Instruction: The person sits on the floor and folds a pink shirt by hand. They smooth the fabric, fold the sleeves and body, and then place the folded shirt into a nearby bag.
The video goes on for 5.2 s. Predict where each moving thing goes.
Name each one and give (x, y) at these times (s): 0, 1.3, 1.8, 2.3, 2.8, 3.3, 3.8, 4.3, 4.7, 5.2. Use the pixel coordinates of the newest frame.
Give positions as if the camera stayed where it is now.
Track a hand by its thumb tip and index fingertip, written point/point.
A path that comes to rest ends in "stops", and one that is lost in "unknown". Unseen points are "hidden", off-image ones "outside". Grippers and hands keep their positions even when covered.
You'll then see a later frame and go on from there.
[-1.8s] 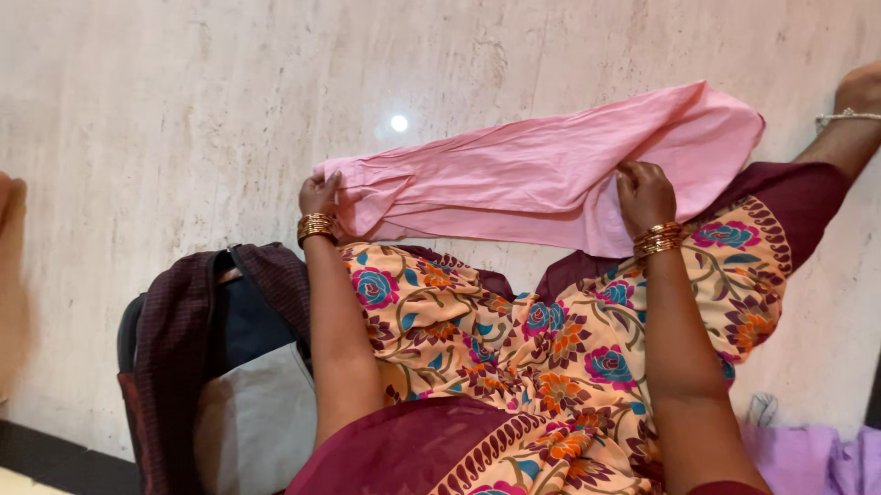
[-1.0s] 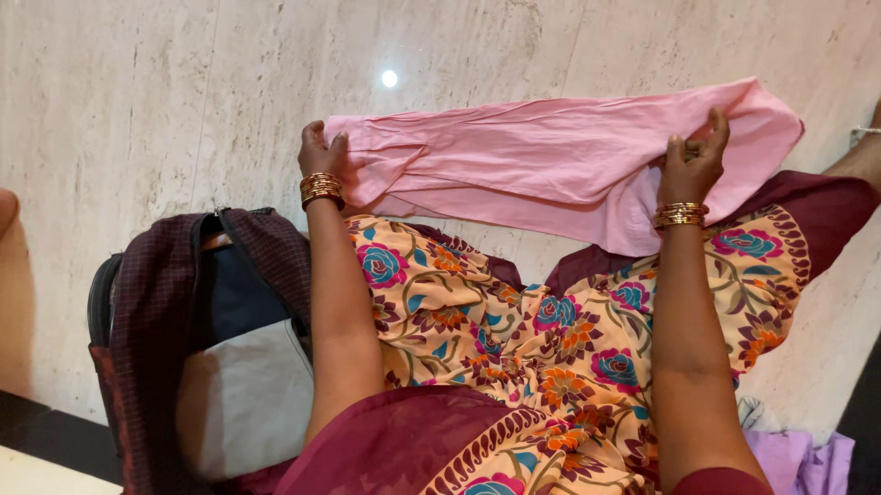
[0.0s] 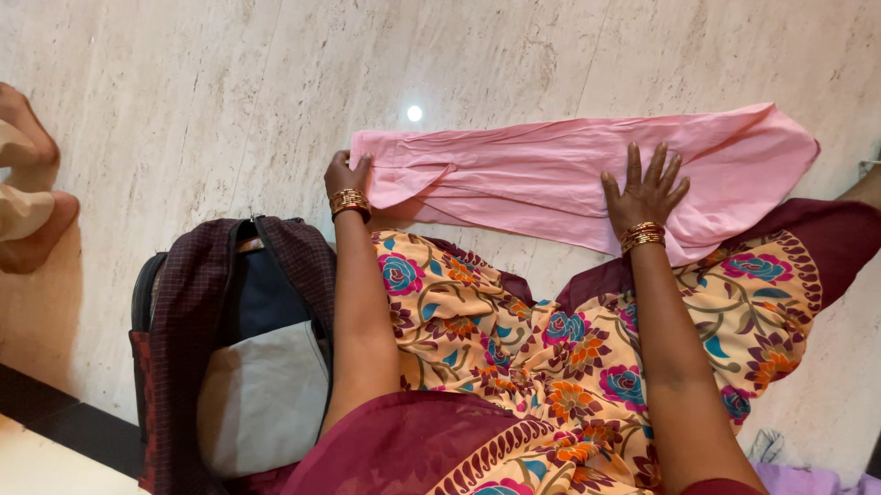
pink shirt: (585, 179) (586, 174) (587, 176) (577, 170) (583, 163) (600, 164) (674, 155) (665, 139) (654, 142) (603, 148)
left hand: (371, 158)/(349, 161) (377, 160)/(364, 167) (388, 157)/(367, 160) (397, 162)/(392, 161) (391, 154)/(388, 158) (376, 145)/(370, 148) (554, 135)/(539, 102) (609, 146)/(599, 132) (513, 164)/(491, 159) (525, 144)/(521, 121)
right hand: (603, 175)/(634, 142) (603, 172)/(635, 141) (534, 202)/(550, 164) (507, 207)/(517, 172) (508, 204)/(516, 167) (504, 209)/(513, 174) (651, 201)/(646, 187) (687, 172)/(690, 158) (598, 177)/(621, 145) (553, 182)/(551, 156)

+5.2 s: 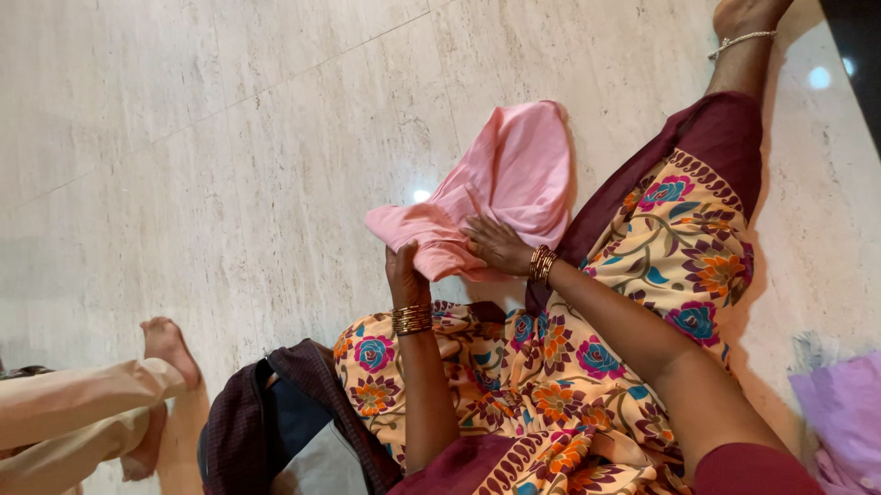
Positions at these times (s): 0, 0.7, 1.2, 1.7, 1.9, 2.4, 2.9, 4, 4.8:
pink shirt: (489, 199) (507, 175) (505, 185) (514, 217) (515, 216) (492, 219) (488, 224) (490, 225) (484, 234)
left hand: (413, 241)/(406, 221) (507, 170)/(488, 149) (445, 183)/(446, 189) (469, 239)/(461, 242) (468, 225)/(457, 224) (452, 245)/(441, 243) (427, 187)/(418, 189) (410, 190)/(409, 198) (422, 212)/(410, 201)
right hand: (469, 246)/(461, 222) (551, 167)/(559, 163) (531, 180)/(541, 163) (556, 204)/(581, 167) (547, 190)/(579, 153) (511, 182)/(509, 136) (468, 170)/(478, 160) (472, 154)/(476, 155) (448, 183)/(440, 163)

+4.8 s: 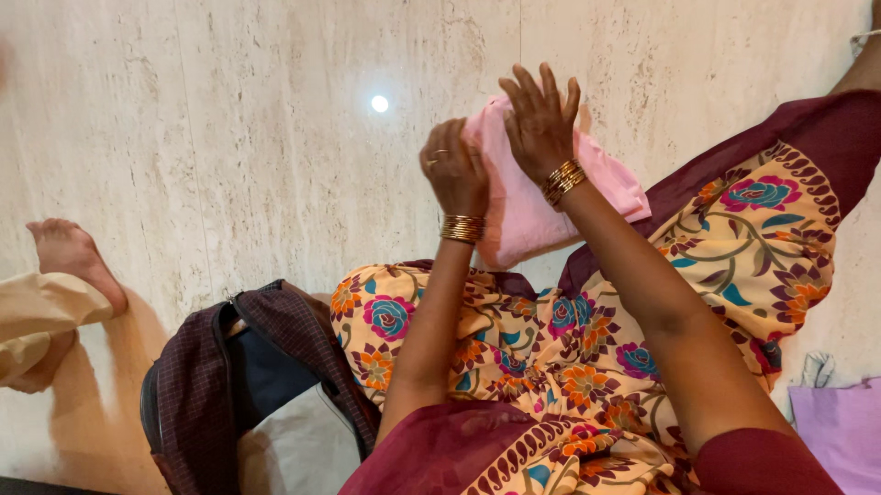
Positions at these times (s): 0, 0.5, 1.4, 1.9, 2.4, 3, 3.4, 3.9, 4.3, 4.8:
pink shirt: (534, 190) (541, 184) (539, 176) (560, 169) (572, 183) (576, 171) (566, 167) (565, 198) (549, 206) (599, 253)
left hand: (471, 144)/(460, 126) (515, 166)/(462, 132) (528, 205)/(490, 172) (537, 168)/(508, 137) (561, 94)/(526, 68) (539, 88)/(535, 82) (536, 91)/(519, 76) (522, 132)/(507, 122) (526, 158)/(524, 127) (536, 307)/(546, 306)
right hand: (510, 117)/(508, 88) (507, 149)/(510, 105) (563, 197)/(572, 160) (597, 231)/(600, 219) (589, 226)/(603, 226) (604, 150)/(609, 149) (574, 149)/(579, 114) (616, 235)/(595, 234) (575, 251)/(546, 260) (665, 229)/(597, 218)

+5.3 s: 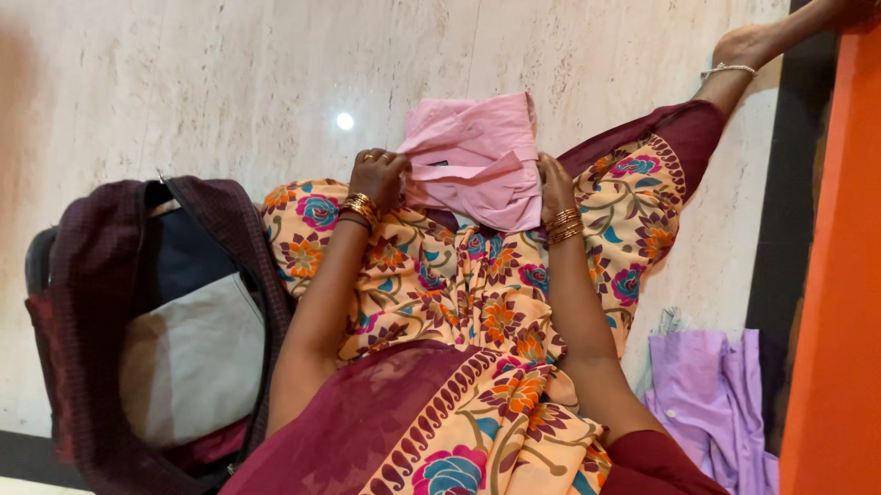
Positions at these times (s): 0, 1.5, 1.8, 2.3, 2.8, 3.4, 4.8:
pink shirt: (472, 162) (441, 156) (450, 153) (448, 155) (458, 164) (443, 172) (445, 169)
left hand: (403, 176)/(409, 169) (391, 184)/(387, 176) (402, 175)/(393, 175) (383, 175)/(385, 174) (421, 172)/(410, 152) (431, 201)/(429, 196) (390, 163)/(383, 157)
right hand: (546, 153)/(536, 149) (472, 195)/(471, 183) (473, 195)/(470, 180) (501, 189)/(494, 175) (458, 146)/(470, 119) (443, 150)/(449, 134) (424, 223)/(420, 221)

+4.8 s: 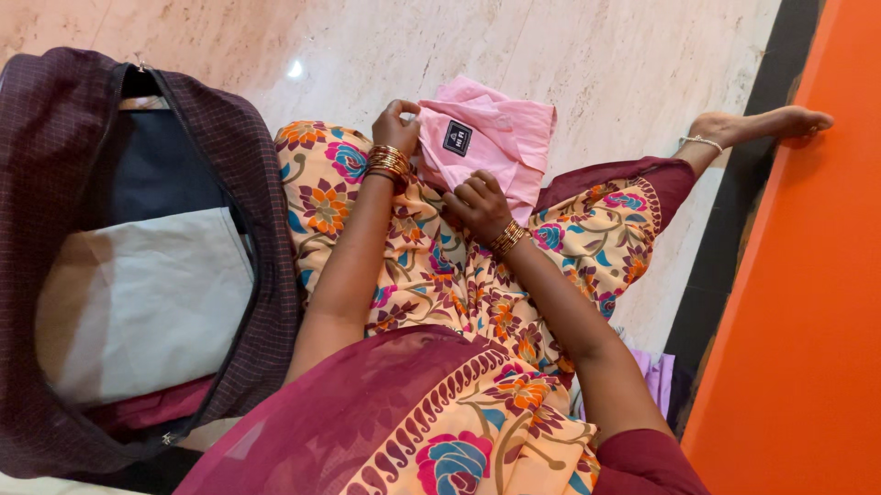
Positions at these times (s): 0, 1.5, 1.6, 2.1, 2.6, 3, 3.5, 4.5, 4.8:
pink shirt: (485, 147) (492, 135) (496, 137) (489, 143) (490, 152) (494, 142) (521, 147) (522, 160) (525, 156)
left hand: (424, 123)/(417, 114) (442, 169)/(447, 165) (446, 171)/(449, 165) (456, 161)/(448, 161) (478, 164)/(466, 157) (467, 151)/(456, 145) (486, 157)/(487, 97) (504, 78)/(496, 74) (492, 66)/(483, 53)
right hand: (453, 197)/(450, 193) (481, 196)/(489, 170) (485, 191)/(489, 171) (497, 160)/(500, 152) (493, 122)/(514, 105) (490, 148)/(495, 147) (536, 140)/(538, 129) (594, 113)/(594, 105) (595, 103)/(602, 92)

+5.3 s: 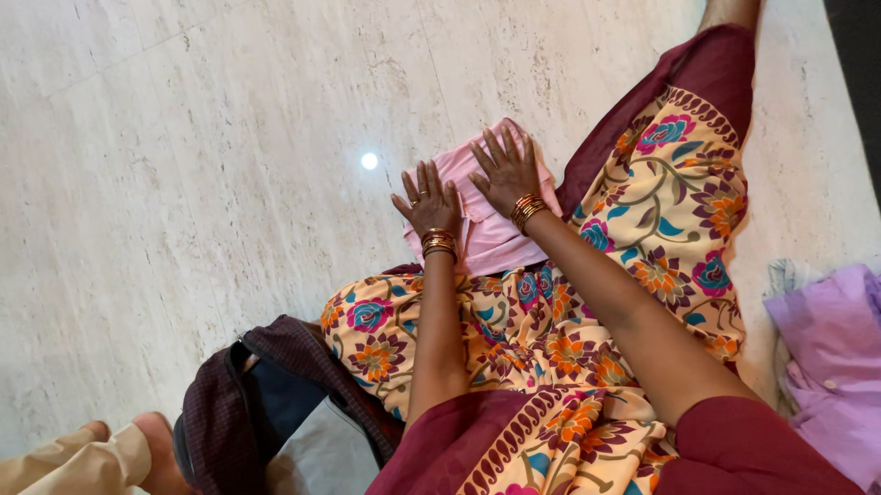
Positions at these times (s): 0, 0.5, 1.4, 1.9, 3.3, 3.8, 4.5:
pink shirt: (482, 203) (489, 189) (482, 203) (456, 267) (292, 420) (294, 431) (270, 458)
left hand: (449, 184)/(430, 163) (416, 208)/(388, 207) (437, 215)/(432, 211) (408, 282)/(382, 267) (237, 419)/(207, 420) (252, 399)/(232, 400) (252, 393)/(211, 401)
right hand: (471, 176)/(474, 141) (556, 136)/(554, 125) (526, 174)/(528, 174) (506, 247)/(496, 206) (316, 416)/(293, 398) (300, 400)/(269, 393) (255, 409)/(223, 410)

